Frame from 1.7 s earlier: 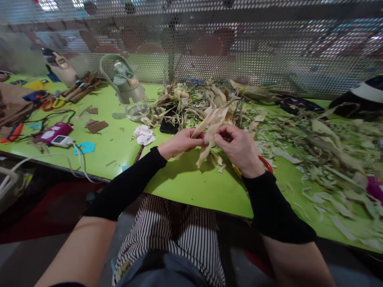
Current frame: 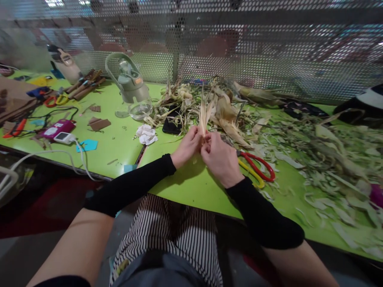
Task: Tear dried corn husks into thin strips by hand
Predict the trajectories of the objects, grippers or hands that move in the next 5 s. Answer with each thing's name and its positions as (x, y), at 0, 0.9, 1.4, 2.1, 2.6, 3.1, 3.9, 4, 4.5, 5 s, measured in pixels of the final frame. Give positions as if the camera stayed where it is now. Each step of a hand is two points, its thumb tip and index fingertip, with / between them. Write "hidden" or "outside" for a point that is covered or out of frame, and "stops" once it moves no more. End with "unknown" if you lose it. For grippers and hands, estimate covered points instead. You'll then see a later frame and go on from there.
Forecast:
dried corn husk: (203, 128) (205, 133) (204, 134) (207, 134) (207, 135) (210, 136) (214, 135) (214, 135) (200, 156) (195, 154)
right hand: (203, 144)/(203, 140) (200, 138)/(203, 131) (199, 139)/(204, 134) (199, 142)/(206, 135) (201, 140)/(210, 133) (201, 142)/(207, 136) (201, 142)/(210, 136) (204, 137)/(212, 135) (208, 133)/(215, 142) (210, 131)/(216, 137)

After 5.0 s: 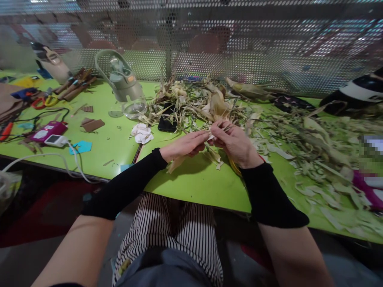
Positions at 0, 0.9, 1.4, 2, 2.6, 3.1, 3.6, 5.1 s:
dried corn husk: (191, 150) (188, 146) (187, 149) (171, 134) (164, 130) (177, 138) (180, 142) (178, 142)
left hand: (211, 134)/(209, 143) (207, 133)/(205, 144) (205, 136)/(205, 145) (177, 110)/(176, 114) (164, 96)/(162, 103) (187, 114)/(186, 120) (196, 120)/(196, 129) (195, 120)/(193, 127)
right hand: (206, 127)/(211, 133) (204, 129)/(204, 132) (204, 132)/(206, 134) (234, 118)/(236, 119) (222, 135)/(227, 140) (223, 139)/(229, 146) (220, 138)/(226, 144) (270, 41)/(288, 37)

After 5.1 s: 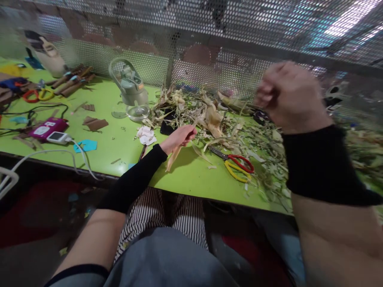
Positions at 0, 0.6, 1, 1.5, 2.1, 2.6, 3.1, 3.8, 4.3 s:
dried corn husk: (180, 146) (181, 143) (181, 148) (184, 142) (184, 143) (185, 145) (183, 147) (182, 144) (188, 138)
left hand: (195, 127)/(194, 134) (191, 119)/(192, 125) (197, 127)/(197, 135) (192, 133)/(189, 136) (193, 122)/(195, 129) (195, 125)/(197, 126) (196, 127)/(195, 127) (193, 124)/(198, 124) (193, 135)/(194, 136)
right hand: (255, 80)/(266, 82) (203, 120)/(207, 124) (212, 115)/(216, 120) (200, 132)/(198, 135) (212, 129)/(210, 136) (197, 132)/(193, 123) (195, 128)/(194, 127) (192, 130)/(196, 134) (195, 129)/(195, 133)

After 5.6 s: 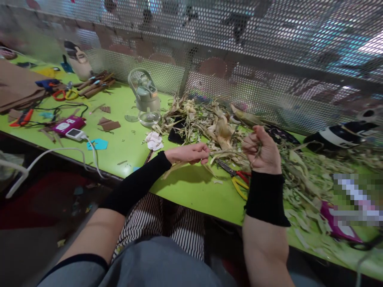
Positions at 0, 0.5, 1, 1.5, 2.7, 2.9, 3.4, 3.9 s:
dried corn husk: (186, 161) (187, 154) (186, 155) (182, 154) stops
left hand: (211, 155)/(207, 155) (202, 136)/(199, 137) (201, 137)/(198, 137) (201, 141)/(196, 140) (202, 140)/(198, 138) (201, 141)/(198, 139) (205, 151)/(204, 149) (202, 142)/(201, 140)
right hand: (249, 124)/(249, 133) (206, 137)/(203, 135) (200, 137)/(199, 142) (199, 139)/(197, 141) (203, 137)/(208, 144) (205, 135)/(210, 145) (201, 138)/(206, 143) (202, 142)/(203, 144)

